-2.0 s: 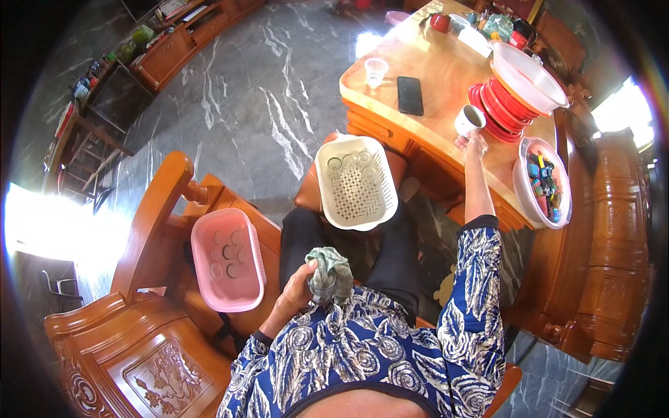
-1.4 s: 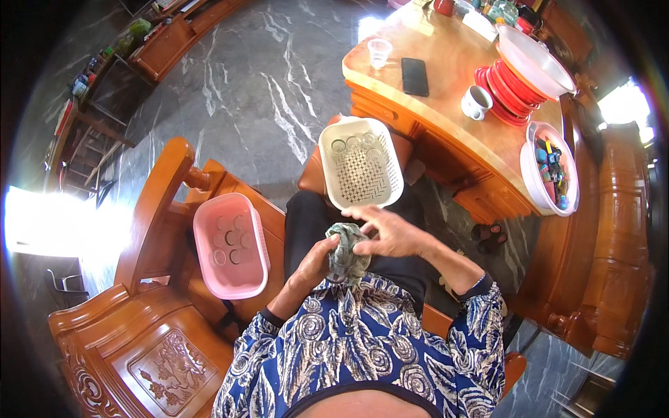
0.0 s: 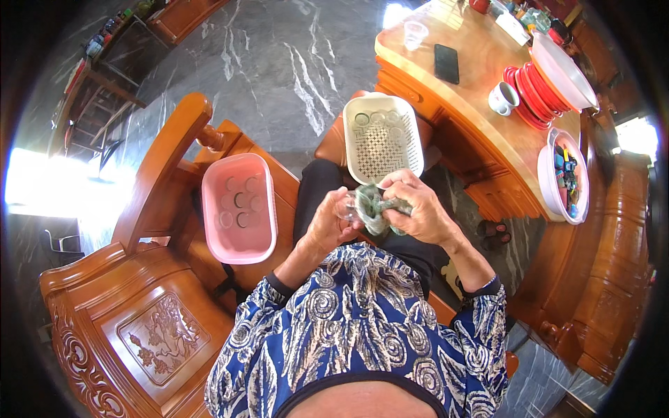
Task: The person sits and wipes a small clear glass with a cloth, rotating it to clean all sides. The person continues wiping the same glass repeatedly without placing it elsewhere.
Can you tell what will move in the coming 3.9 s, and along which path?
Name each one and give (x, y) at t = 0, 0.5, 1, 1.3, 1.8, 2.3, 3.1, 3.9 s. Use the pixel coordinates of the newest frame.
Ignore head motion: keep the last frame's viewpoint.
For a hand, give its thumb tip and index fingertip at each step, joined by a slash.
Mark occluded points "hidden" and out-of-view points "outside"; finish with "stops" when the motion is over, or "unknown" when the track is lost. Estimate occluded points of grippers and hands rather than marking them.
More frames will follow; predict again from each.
small clear glass: (355, 206) (368, 217) (376, 210) (379, 219) (378, 238) (373, 230) (378, 232) (369, 213)
grey-green cloth: (374, 208) (376, 218) (385, 215) (391, 239) (381, 242) (384, 238) (382, 239) (384, 218)
left hand: (340, 185)/(361, 203) (357, 199)/(370, 217) (376, 224)/(369, 195) (377, 238)/(388, 206) (374, 229)/(363, 227) (381, 246)/(370, 218) (378, 226)/(371, 223) (369, 218)/(359, 199)
right hand: (387, 214)/(387, 199) (376, 213)/(380, 187) (383, 207)/(386, 195) (385, 219)/(373, 221) (390, 234)/(391, 226) (383, 231)/(379, 227) (383, 237)/(393, 221) (389, 213)/(392, 199)

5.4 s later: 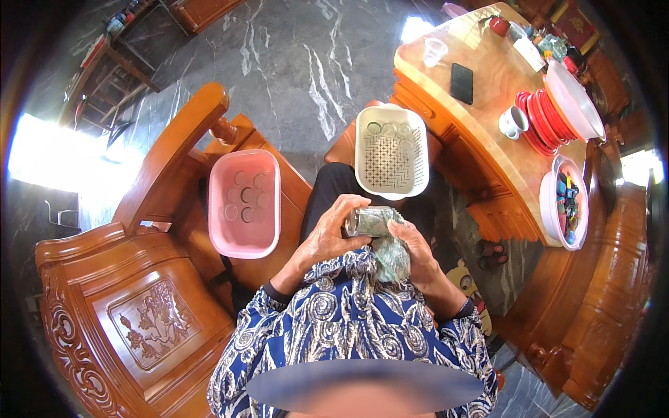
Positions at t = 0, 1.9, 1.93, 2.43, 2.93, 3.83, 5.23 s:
small clear glass: (367, 222) (371, 214) (372, 211) (374, 211) (372, 215) (355, 203) (367, 222)
grey-green cloth: (389, 247) (381, 235) (383, 233) (389, 234) (391, 234) (413, 236) (394, 210)
left hand: (369, 236)/(368, 200) (360, 207)/(369, 190) (364, 213)/(370, 188) (366, 223)/(370, 191) (366, 215)/(374, 193) (338, 196)/(356, 198) (353, 201)/(364, 229)
right hand: (391, 222)/(374, 217) (374, 228)/(369, 218) (381, 222)/(373, 213) (385, 236)/(377, 210) (389, 228)/(384, 220) (432, 226)/(410, 210) (397, 233)/(398, 199)

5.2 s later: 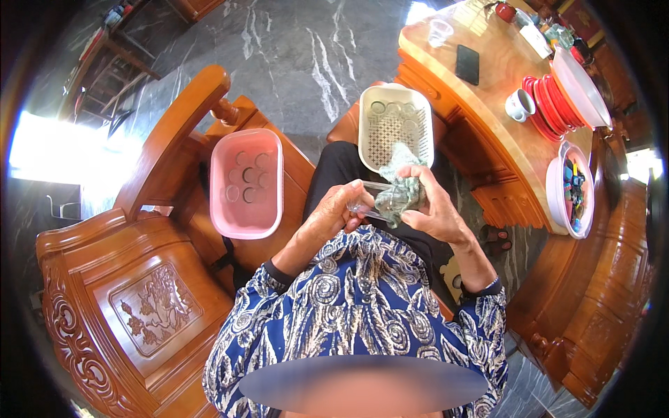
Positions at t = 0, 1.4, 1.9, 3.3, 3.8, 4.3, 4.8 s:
small clear glass: (371, 200) (375, 199) (387, 199) (390, 207) (388, 205) (381, 204) (387, 204)
grey-green cloth: (399, 187) (390, 216) (402, 213) (399, 216) (395, 210) (397, 215) (392, 215)
left hand: (356, 178)/(368, 207) (376, 223)/(379, 189) (377, 213)/(374, 189) (375, 199)/(373, 190) (382, 220)/(381, 195) (380, 223)/(383, 185) (381, 205)/(369, 198)
right hand: (402, 211)/(403, 176) (373, 199)/(369, 192) (387, 205)/(390, 191) (389, 205)/(397, 199) (394, 205)/(400, 192) (381, 205)/(383, 204) (382, 206)/(396, 196)

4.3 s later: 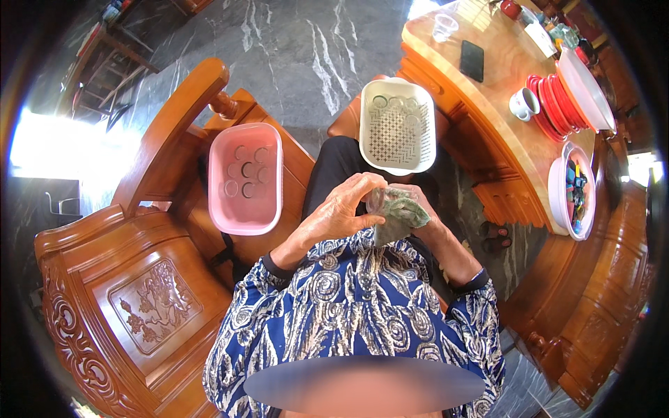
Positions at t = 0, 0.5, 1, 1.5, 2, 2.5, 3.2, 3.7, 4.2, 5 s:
grey-green cloth: (398, 213) (394, 212) (395, 209) (396, 212) (388, 200) (397, 208) (393, 205) (384, 212) (392, 204) (391, 207)
left hand: (381, 221)/(385, 183) (383, 203)/(370, 195) (386, 211)/(374, 195) (383, 214)/(383, 181) (378, 205)/(380, 196) (385, 216)/(383, 180) (366, 179)/(364, 184) (374, 184)/(367, 199) (383, 207)/(377, 176) (379, 197)/(376, 191)
right hand: (383, 202)/(384, 202) (384, 203)/(397, 193) (388, 202)/(398, 191) (380, 203)/(378, 199) (397, 206)/(395, 198) (384, 194)/(392, 190) (380, 203)/(381, 197) (384, 200)/(389, 191) (378, 197)/(373, 193) (395, 198)/(398, 186)

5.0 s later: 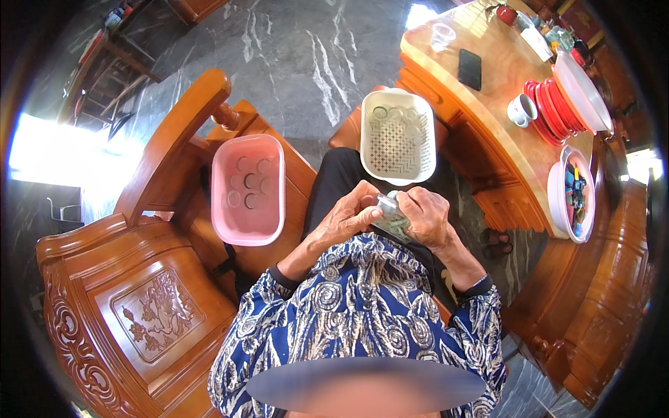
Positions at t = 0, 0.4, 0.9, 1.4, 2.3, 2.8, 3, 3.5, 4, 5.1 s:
small clear glass: (388, 208) (387, 199) (381, 203) (378, 214) (383, 204) (381, 213) (379, 204) (376, 203) (373, 210) (381, 214)
grey-green cloth: (393, 217) (399, 214) (395, 219) (390, 223) (407, 217) (395, 220) (395, 213) (399, 216) (398, 217) (389, 221)
left hand: (382, 208)/(378, 202) (384, 219)/(385, 184) (379, 208)/(372, 190) (368, 193)/(366, 210) (363, 197)/(370, 191) (376, 210)/(381, 197) (376, 215)/(377, 187) (371, 204)/(369, 188) (374, 205)/(375, 196) (370, 206)/(376, 200)
right hand: (397, 208)/(399, 196) (388, 202)/(391, 203) (381, 206)/(386, 209) (398, 210)/(398, 198) (397, 210)/(397, 200) (396, 216)/(398, 197) (391, 201)/(394, 192) (388, 207)/(379, 186) (384, 211)/(388, 195) (391, 215)/(391, 199)

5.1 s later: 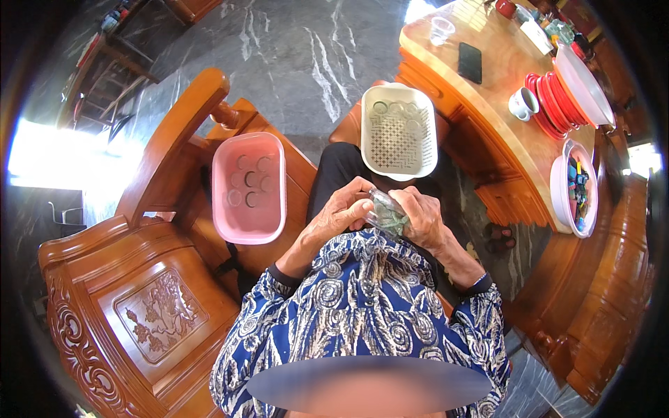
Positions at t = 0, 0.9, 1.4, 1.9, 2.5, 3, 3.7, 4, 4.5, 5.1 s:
small clear glass: (383, 210) (366, 209) (386, 204) (388, 204) (384, 206) (380, 201) (376, 212) (377, 197) (372, 205) (370, 205)
grey-green cloth: (391, 217) (390, 219) (396, 215) (398, 218) (393, 219) (399, 221) (398, 218) (400, 211) (414, 190) (394, 200)
left hand: (372, 202)/(378, 196) (362, 192)/(367, 204) (383, 219)/(380, 189) (377, 210)/(370, 184) (380, 215)/(379, 189) (375, 210)/(370, 181) (369, 188)/(372, 207) (370, 199)/(363, 183) (358, 192)/(357, 199) (357, 188)/(363, 200)
right hand: (393, 211)/(393, 194) (382, 216)/(389, 180) (388, 202)/(398, 199) (387, 206)/(391, 205) (383, 206)/(390, 203) (384, 210)/(376, 214) (394, 210)/(397, 191) (392, 195)/(392, 187) (418, 177)/(415, 171) (393, 209)/(399, 197)

